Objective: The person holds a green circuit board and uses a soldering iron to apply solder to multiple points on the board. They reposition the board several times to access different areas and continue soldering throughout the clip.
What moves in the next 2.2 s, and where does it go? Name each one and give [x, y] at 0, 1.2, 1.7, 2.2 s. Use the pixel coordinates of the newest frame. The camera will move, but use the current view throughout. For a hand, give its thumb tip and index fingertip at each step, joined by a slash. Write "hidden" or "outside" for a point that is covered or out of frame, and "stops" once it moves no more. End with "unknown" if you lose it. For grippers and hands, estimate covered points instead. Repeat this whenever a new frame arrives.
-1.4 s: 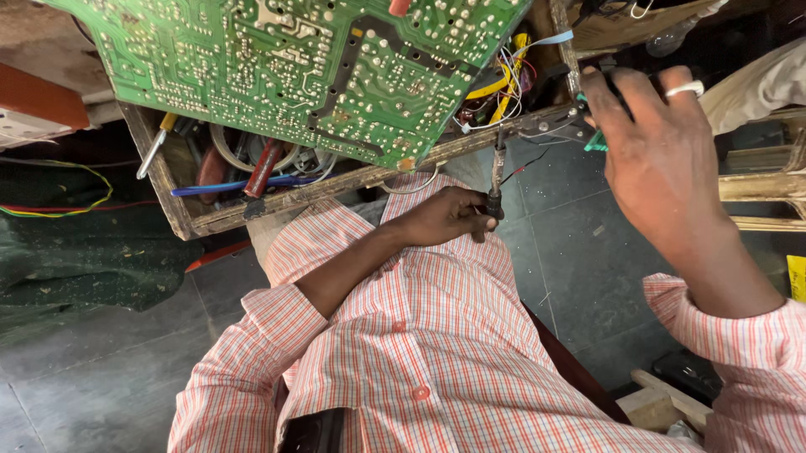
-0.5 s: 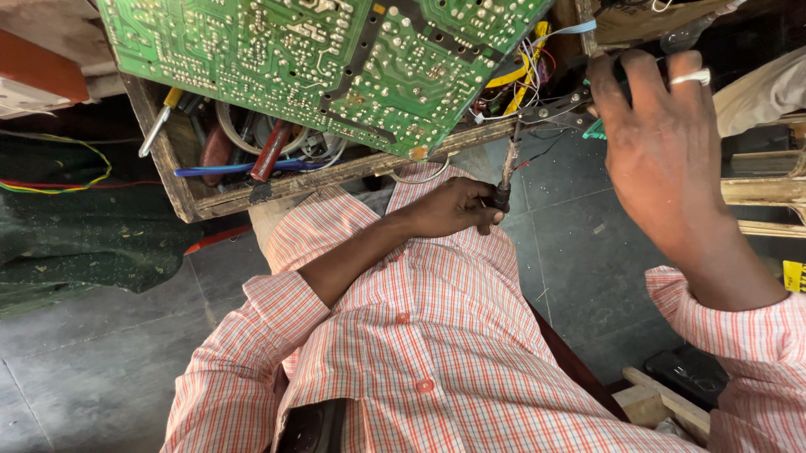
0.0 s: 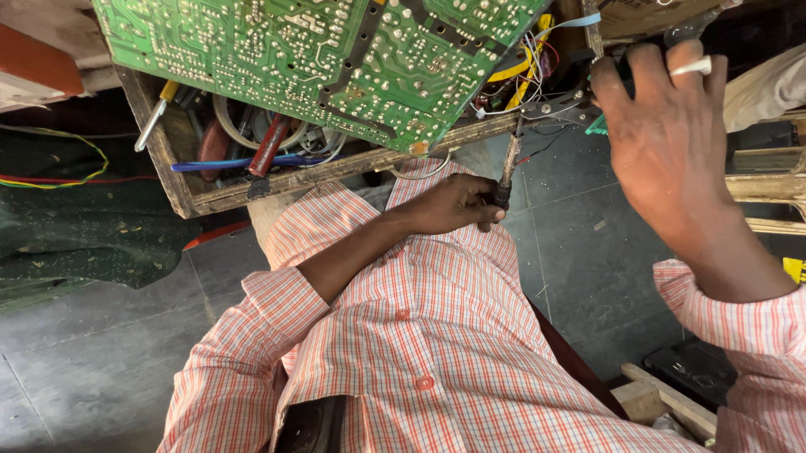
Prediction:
green-handled wire stripper: [582, 106] [582, 106] [602, 104] [618, 97]
left hand: [502, 215]/[495, 218] [501, 239]/[502, 241] [503, 215]/[498, 218] [503, 216]/[496, 219]
right hand: [621, 106]/[613, 83] [632, 107]/[629, 105] [590, 120]/[626, 116] [605, 112]/[624, 84]

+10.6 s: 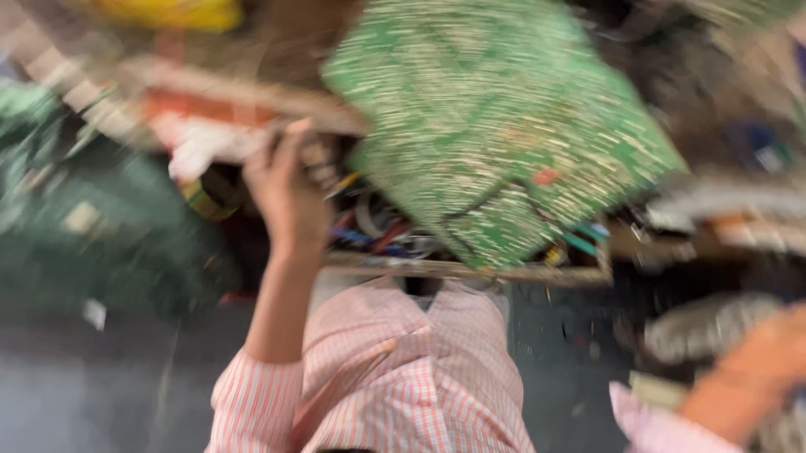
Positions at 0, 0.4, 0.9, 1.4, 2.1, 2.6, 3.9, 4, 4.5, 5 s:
green circuit board: [497, 120] [497, 120] [497, 120] [500, 130] [448, 144] [471, 138] [427, 127] [407, 117] [368, 82] [459, 144]
left hand: [299, 126]/[296, 139] [235, 121]/[231, 133] [214, 34]/[227, 51] outside outside outside outside outside outside [282, 1]/outside

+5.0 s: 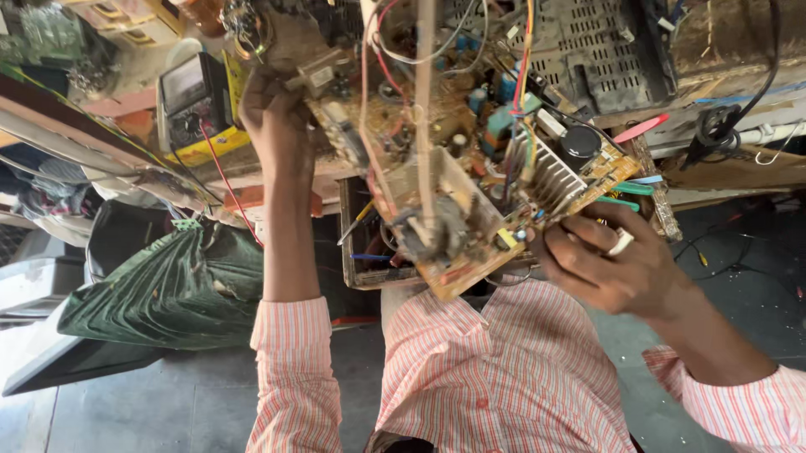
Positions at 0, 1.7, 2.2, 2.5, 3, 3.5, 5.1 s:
green circuit board: [460, 145] hidden hidden hidden [502, 163] [502, 163] hidden
yellow and green screwdriver: [364, 211] [364, 211] [364, 211] [364, 211] [397, 223] [416, 320] hidden
wooden tool drawer: [491, 239] [490, 244] [493, 275] [513, 268] [507, 257] [486, 261] [486, 261]
right hand: [554, 249]/[538, 242] [527, 280]/[531, 249] [530, 327]/[531, 312] [541, 327]/[541, 306] [556, 316]/[553, 298] [520, 362]/[507, 315] [539, 81]/[554, 66]

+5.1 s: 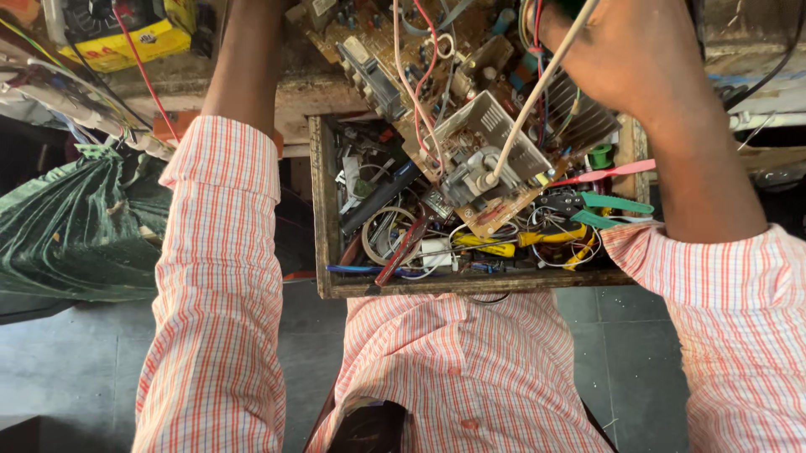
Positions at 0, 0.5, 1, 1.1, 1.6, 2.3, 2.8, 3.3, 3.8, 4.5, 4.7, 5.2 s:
green circuit board: hidden hidden [435, 93] [430, 90] [417, 93] [417, 97] [420, 99] [417, 101] [420, 102] [425, 105] [427, 93] [388, 95]
yellow and green screwdriver: hidden outside [529, 7] [524, 3] outside outside [512, 0] [534, 10] [678, 222] [566, 200] [570, 202] [582, 210]
right hand: [549, 28]/[568, 13] [531, 26]/[548, 15] [519, 29]/[535, 24] [517, 29]/[532, 15] [507, 27]/[513, 15] [508, 35]/[532, 24] [521, 33]/[540, 26] [550, 48]/[578, 35] [690, 236]/[696, 221] [557, 201]/[581, 156] [542, 181]/[570, 134] [585, 192]/[622, 139]

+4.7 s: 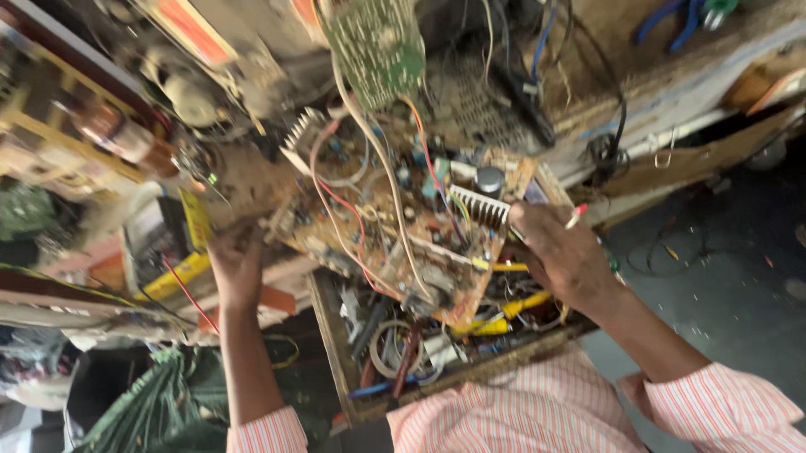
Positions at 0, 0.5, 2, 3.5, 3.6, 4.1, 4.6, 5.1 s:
green circuit board: [403, 214] [364, 234] [442, 184] [380, 207] [378, 207] [384, 207] [475, 159] [475, 124]
yellow and green screwdriver: [516, 267] [528, 267] [554, 290] hidden hidden hidden hidden hidden
wooden tool drawer: [460, 330] [460, 330] [470, 318] [419, 302] stops
left hand: [260, 227]/[257, 217] [152, 250]/[166, 235] [475, 391]/[479, 378] [270, 193]/[283, 175] [259, 204]/[282, 175] [273, 203]/[292, 186] [326, 163]/[341, 151] [354, 119]/[369, 111]
right hand: [517, 249]/[509, 209] [549, 248]/[553, 197] [570, 208]/[548, 194] [711, 130]/[702, 135] outside outside [742, 135]/[765, 106] [495, 94]/[499, 55]

